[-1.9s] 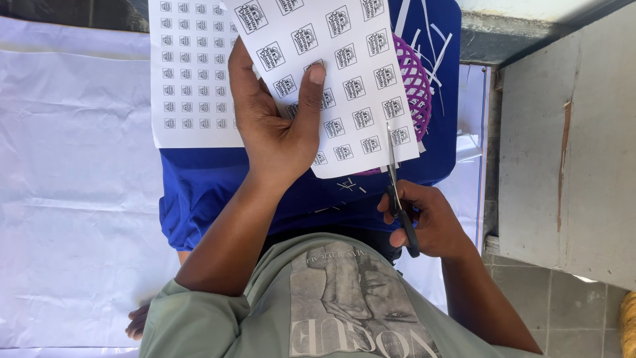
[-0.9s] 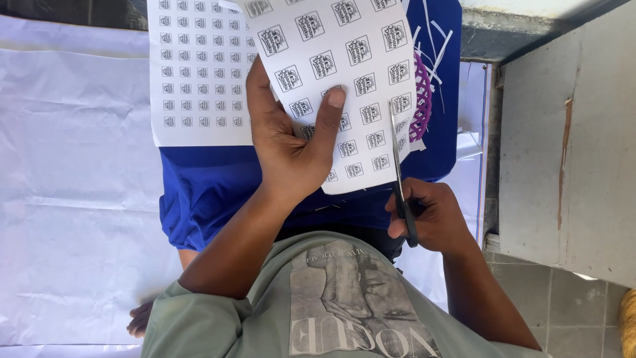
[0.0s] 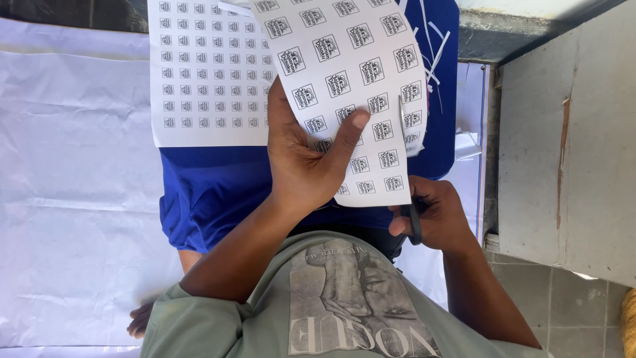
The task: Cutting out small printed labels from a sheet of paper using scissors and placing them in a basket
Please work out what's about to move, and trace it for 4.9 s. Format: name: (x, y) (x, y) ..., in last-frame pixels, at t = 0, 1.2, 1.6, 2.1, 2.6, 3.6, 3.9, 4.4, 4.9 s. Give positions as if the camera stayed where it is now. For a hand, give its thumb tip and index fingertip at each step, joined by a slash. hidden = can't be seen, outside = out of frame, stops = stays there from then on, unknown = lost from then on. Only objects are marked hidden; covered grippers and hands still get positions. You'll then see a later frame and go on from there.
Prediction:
black-handled scissors: (408, 179) (421, 172) (412, 177) (413, 169) (411, 154) (398, 104) (393, 99) (384, 93) (428, 101)
white sheet of printed labels: (353, 94) (378, 108) (363, 106) (362, 111) (369, 112) (362, 108) (360, 116) (333, 105) (325, 79)
narrow paper strip of labels: (414, 114) (437, 118) (421, 114) (422, 113) (422, 91) (403, 62) (398, 63) (355, 78) (355, 78)
left hand: (358, 117)/(310, 64) (377, 156)/(357, 110) (351, 106)/(331, 64) (355, 107)/(328, 70) (365, 116)/(339, 79) (364, 103)/(344, 68) (363, 108)/(345, 76) (332, 83)/(312, 60) (311, 97)/(314, 78)
right hand: (395, 230)/(394, 209) (411, 230)/(393, 188) (401, 231)/(384, 187) (398, 224)/(394, 196) (396, 207)/(390, 181) (385, 142)/(372, 131) (380, 129)/(368, 129) (374, 123)/(366, 135) (367, 144)/(384, 146)

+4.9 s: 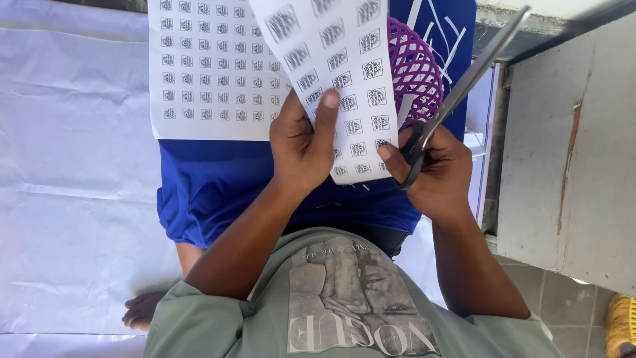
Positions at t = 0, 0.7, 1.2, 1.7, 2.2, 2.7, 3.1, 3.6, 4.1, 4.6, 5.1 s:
black-handled scissors: (449, 107) (385, 202) (370, 198) (369, 193) (374, 192) (375, 188) (377, 184) (388, 182) (406, 181) (411, 177) (411, 177)
white sheet of printed labels: (343, 80) (325, 83) (307, 75) (304, 78) (321, 86) (325, 91) (330, 87) (362, 96) (380, 102) (375, 105) (382, 112)
narrow paper strip of labels: hidden hidden hidden hidden hidden hidden hidden (395, 123) (418, 134) (419, 124) (424, 124)
left hand: (329, 100)/(332, 79) (285, 47)/(290, 71) (259, 41)/(260, 21) (248, 41)/(259, 40) (280, 49)/(285, 56) (290, 53)/(292, 55) (293, 63)/(299, 53) (338, 89)/(337, 65) (363, 113)/(362, 88) (360, 105)/(359, 80) (372, 119)/(371, 93)
right hand: (381, 148)/(399, 151) (387, 252)/(369, 220) (374, 250)/(359, 222) (367, 237)/(362, 217) (368, 237)/(367, 216) (368, 233)/(378, 223) (370, 233)/(381, 221) (376, 230)/(383, 216) (390, 225)/(384, 206) (399, 230)/(388, 201) (398, 234)/(387, 200)

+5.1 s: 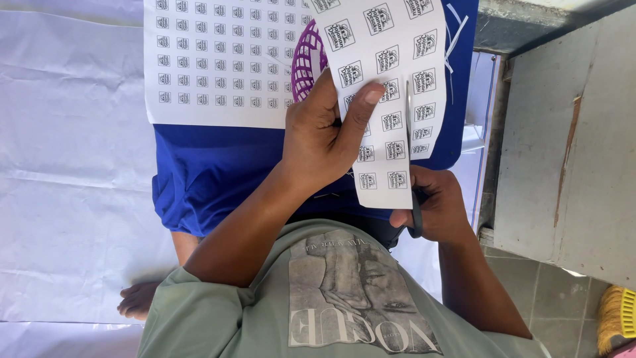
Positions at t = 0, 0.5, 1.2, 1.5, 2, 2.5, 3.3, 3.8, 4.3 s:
black-handled scissors: (410, 163) (421, 158) (428, 145) (417, 153) (421, 145) (418, 137) (395, 100) (389, 88) (403, 99)
white sheet of printed labels: (383, 92) (396, 102) (402, 114) (393, 116) (396, 124) (391, 127) (375, 109) (356, 98) (316, 64)
narrow paper strip of labels: (425, 104) (445, 98) (455, 85) (444, 91) (445, 79) (442, 63) (409, 41) (375, 25) (375, 25)
left hand: (372, 99)/(372, 72) (385, 121)/(389, 93) (396, 142)/(400, 118) (381, 110)/(387, 88) (394, 109)/(392, 84) (395, 117)/(395, 98) (379, 81)/(371, 103) (356, 68)/(354, 89) (299, 28)/(301, 20)
right hand: (396, 221)/(386, 188) (382, 212)/(385, 175) (386, 197)/(392, 178) (384, 203)/(398, 195) (386, 198)/(388, 181) (381, 188)/(385, 165) (372, 136)/(383, 147) (372, 119)/(381, 139) (368, 154)/(379, 142)

